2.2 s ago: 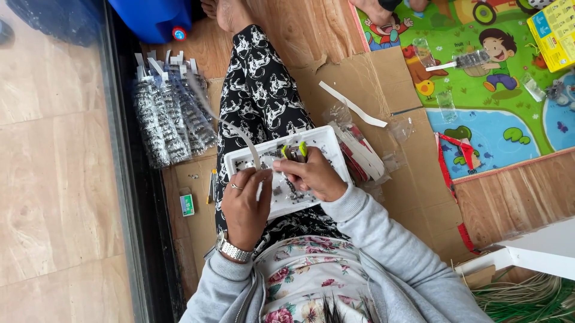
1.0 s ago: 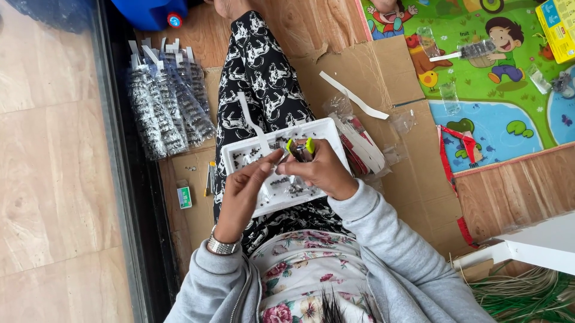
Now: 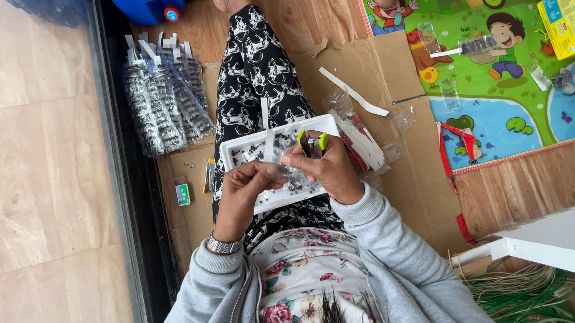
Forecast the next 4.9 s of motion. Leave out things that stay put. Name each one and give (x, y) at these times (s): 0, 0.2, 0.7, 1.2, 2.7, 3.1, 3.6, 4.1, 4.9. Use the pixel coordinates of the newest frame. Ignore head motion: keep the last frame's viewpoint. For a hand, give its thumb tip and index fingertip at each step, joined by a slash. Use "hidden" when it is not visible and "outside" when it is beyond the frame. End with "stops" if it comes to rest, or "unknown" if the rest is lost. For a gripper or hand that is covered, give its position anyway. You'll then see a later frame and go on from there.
lime green stapler: (312, 144) (314, 147) (319, 165) (305, 149) hidden (305, 141) (306, 141) (307, 144) (309, 146)
long white paper strip: (270, 135) (262, 131) (322, 116) (278, 134) hidden (287, 128) (288, 125) (288, 121) (295, 126)
small clear plastic packet: (279, 170) (277, 166) (291, 187) (286, 182) hidden hidden (297, 178) (295, 182) (292, 181)
left hand: (274, 169)/(280, 172) (262, 162)/(276, 163) (284, 175)/(293, 182) (280, 178)/(276, 166) (341, 171)/(343, 160) (275, 174)/(281, 173) (288, 172)/(289, 174) (286, 173)/(285, 178) (283, 171)/(282, 178)
right hand: (287, 161)/(297, 160) (285, 161)/(296, 158) (293, 182)/(288, 179) (292, 175)/(294, 165) (267, 135)/(261, 123) (294, 164)/(296, 160) stops

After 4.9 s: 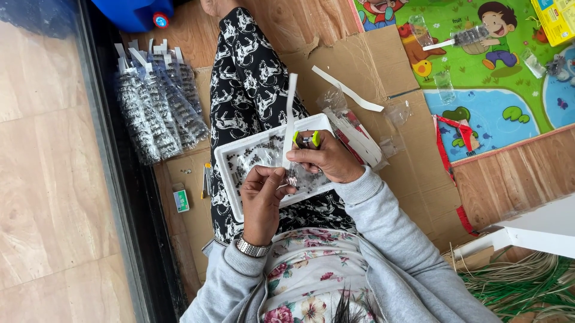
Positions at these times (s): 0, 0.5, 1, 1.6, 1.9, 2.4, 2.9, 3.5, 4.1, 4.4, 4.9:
lime green stapler: (306, 141) (304, 143) (303, 145) (304, 163) (299, 169) (299, 170) (300, 171) (300, 170) (303, 176) (299, 176) (305, 175)
long white paper strip: (290, 121) (286, 124) (283, 124) (277, 127) (278, 126) (282, 120) (285, 114) (287, 103) (277, 106) (273, 110) (285, 125)
left hand: (281, 168)/(279, 175) (282, 169)/(281, 173) (282, 171)/(284, 175) (280, 173)/(282, 175) (281, 173)/(282, 175) (281, 172)/(282, 173) (281, 172)/(282, 171) (283, 172)/(284, 172) (298, 191)/(287, 172) (294, 186)/(287, 177) (294, 191)/(286, 166)
right hand: (289, 157)/(297, 158) (288, 157)/(297, 160) (289, 157)/(296, 160) (309, 174)/(296, 167) (303, 180)/(293, 171) (297, 183)/(293, 172) (297, 183)/(294, 172) (299, 178)/(296, 169) (303, 185)/(295, 173) (300, 183)/(295, 176) (311, 179)/(297, 173)

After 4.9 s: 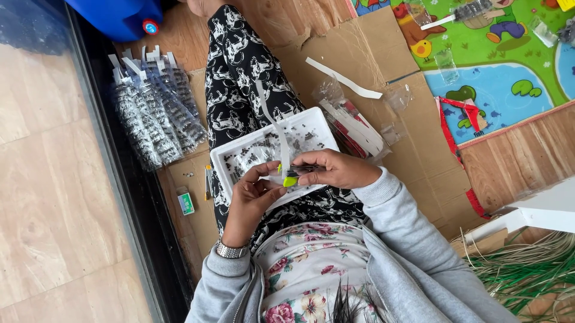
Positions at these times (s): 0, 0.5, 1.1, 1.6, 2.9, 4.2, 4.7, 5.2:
lime green stapler: (297, 173) (299, 147) (298, 154) (292, 152) (315, 148) (271, 132) (275, 143) (280, 138)
long white paper strip: (273, 124) (279, 110) (263, 99) (261, 115) (234, 138) (245, 123) (223, 113) (256, 97)
small clear plastic packet: (272, 181) (286, 181) hidden hidden hidden (267, 170) (260, 163) (262, 155)
left hand: (287, 191)/(278, 165) (291, 194)/(287, 176) (286, 187)/(284, 187) (274, 189)/(272, 192) (255, 185)/(253, 182) (258, 171)/(254, 168) (255, 171)/(248, 167) (255, 156)/(247, 143)
right hand: (303, 178)/(289, 172) (287, 166)/(309, 165) (285, 177)/(293, 173) (279, 166)/(281, 161) (320, 143)/(309, 139) (277, 131)/(272, 119) (283, 131)/(285, 133) (281, 147)/(278, 135)

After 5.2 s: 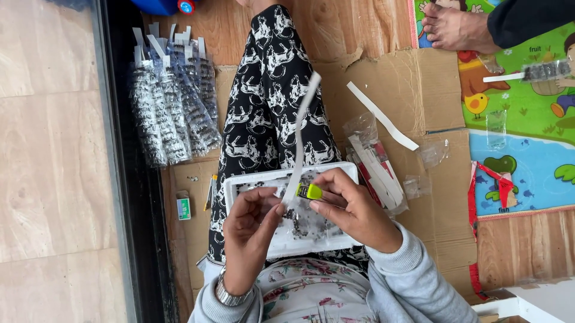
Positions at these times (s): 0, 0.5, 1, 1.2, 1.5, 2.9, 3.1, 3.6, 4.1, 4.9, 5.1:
lime green stapler: (316, 193) (319, 199) (311, 211) (312, 211) (312, 209) (297, 205) (303, 198) (321, 191) (320, 183) (328, 175) (328, 176)
long white paper strip: (298, 135) (297, 143) (295, 151) (296, 150) (308, 146) (280, 149) (286, 142) (289, 152) (290, 149) (286, 145) (280, 140)
small clear plastic packet: (290, 212) (292, 208) (296, 206) (298, 206) (296, 200) hidden hidden (305, 216) (304, 211) (313, 207) (313, 206)
left hand: (283, 211)/(275, 190) (291, 211)/(280, 191) (298, 213)/(284, 194) (299, 219)/(290, 195) (293, 210)/(285, 193) (298, 215)/(298, 203) (301, 207)/(295, 187) (297, 209)/(293, 192) (302, 202)/(297, 186) (300, 197)/(294, 186) (294, 197)/(285, 181)
right hand: (315, 206)/(314, 188) (318, 208)/(308, 192) (311, 228)/(307, 201) (312, 226)/(311, 203) (313, 225)/(314, 202) (306, 211)/(311, 211) (301, 209)/(305, 208) (317, 205)/(313, 185) (304, 199)/(307, 192) (318, 191)/(321, 191) (333, 183)/(324, 188)

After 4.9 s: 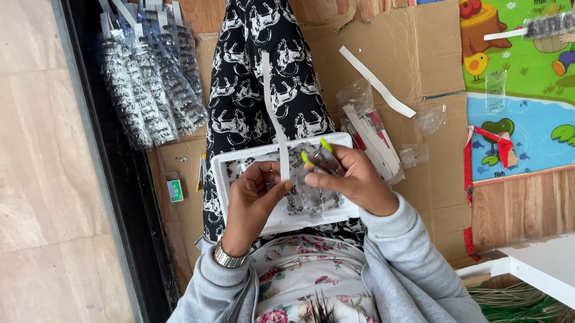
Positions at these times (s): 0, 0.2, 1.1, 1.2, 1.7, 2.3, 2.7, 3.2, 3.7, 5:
lime green stapler: (322, 159) (322, 160) (309, 205) (308, 201) (311, 188) (315, 202) (318, 225) (293, 200) (272, 203) (301, 191)
long white paper strip: (275, 121) (268, 115) (250, 115) stops
left hand: (292, 182)/(285, 169) (285, 183)/(274, 165) (308, 230)/(301, 203) (311, 226)/(303, 201) (310, 211)/(300, 184) (318, 219)/(309, 198) (329, 233)/(312, 210) (303, 223)/(295, 193) (253, 189)/(257, 164) (264, 166)/(305, 149)
right hand: (310, 177)/(314, 176) (328, 168)/(317, 173) (322, 208)/(310, 188) (320, 202)/(310, 186) (327, 199)/(309, 180) (332, 210)/(321, 192) (333, 218)/(314, 203) (301, 204)/(295, 186) (274, 196)/(270, 192) (304, 204)/(297, 164)

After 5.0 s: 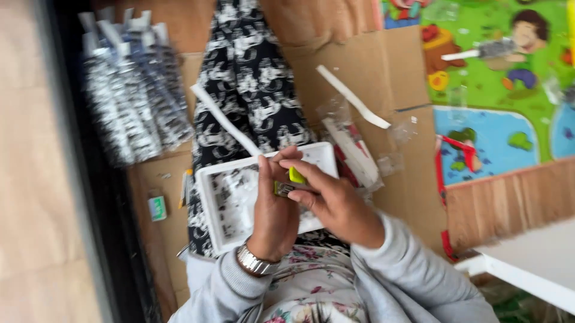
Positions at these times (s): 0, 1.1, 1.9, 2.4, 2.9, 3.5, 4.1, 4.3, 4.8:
lime green stapler: (293, 183) (396, 112) (366, 152) (350, 177) (330, 165) (316, 158) (331, 178) (339, 183) (325, 188)
long white paper strip: (227, 126) (227, 126) (227, 126) (227, 126) (227, 126) (240, 114) (254, 89) (250, 89) (191, 87)
left hand: (259, 160)/(295, 147) (262, 198)/(279, 190) (349, 154)/(360, 138) (348, 201)/(343, 157) (329, 181)/(316, 135) (286, 159)/(277, 164) (304, 186)/(298, 191) (306, 194)/(300, 196) (244, 207)/(237, 205)
right hand: (297, 194)/(289, 157) (398, 123)/(397, 120) (384, 160)/(374, 136) (354, 188)/(349, 156) (338, 176)/(337, 155) (322, 168)/(317, 155) (311, 192)/(310, 191) (313, 197)/(315, 191) (333, 187)/(324, 184)

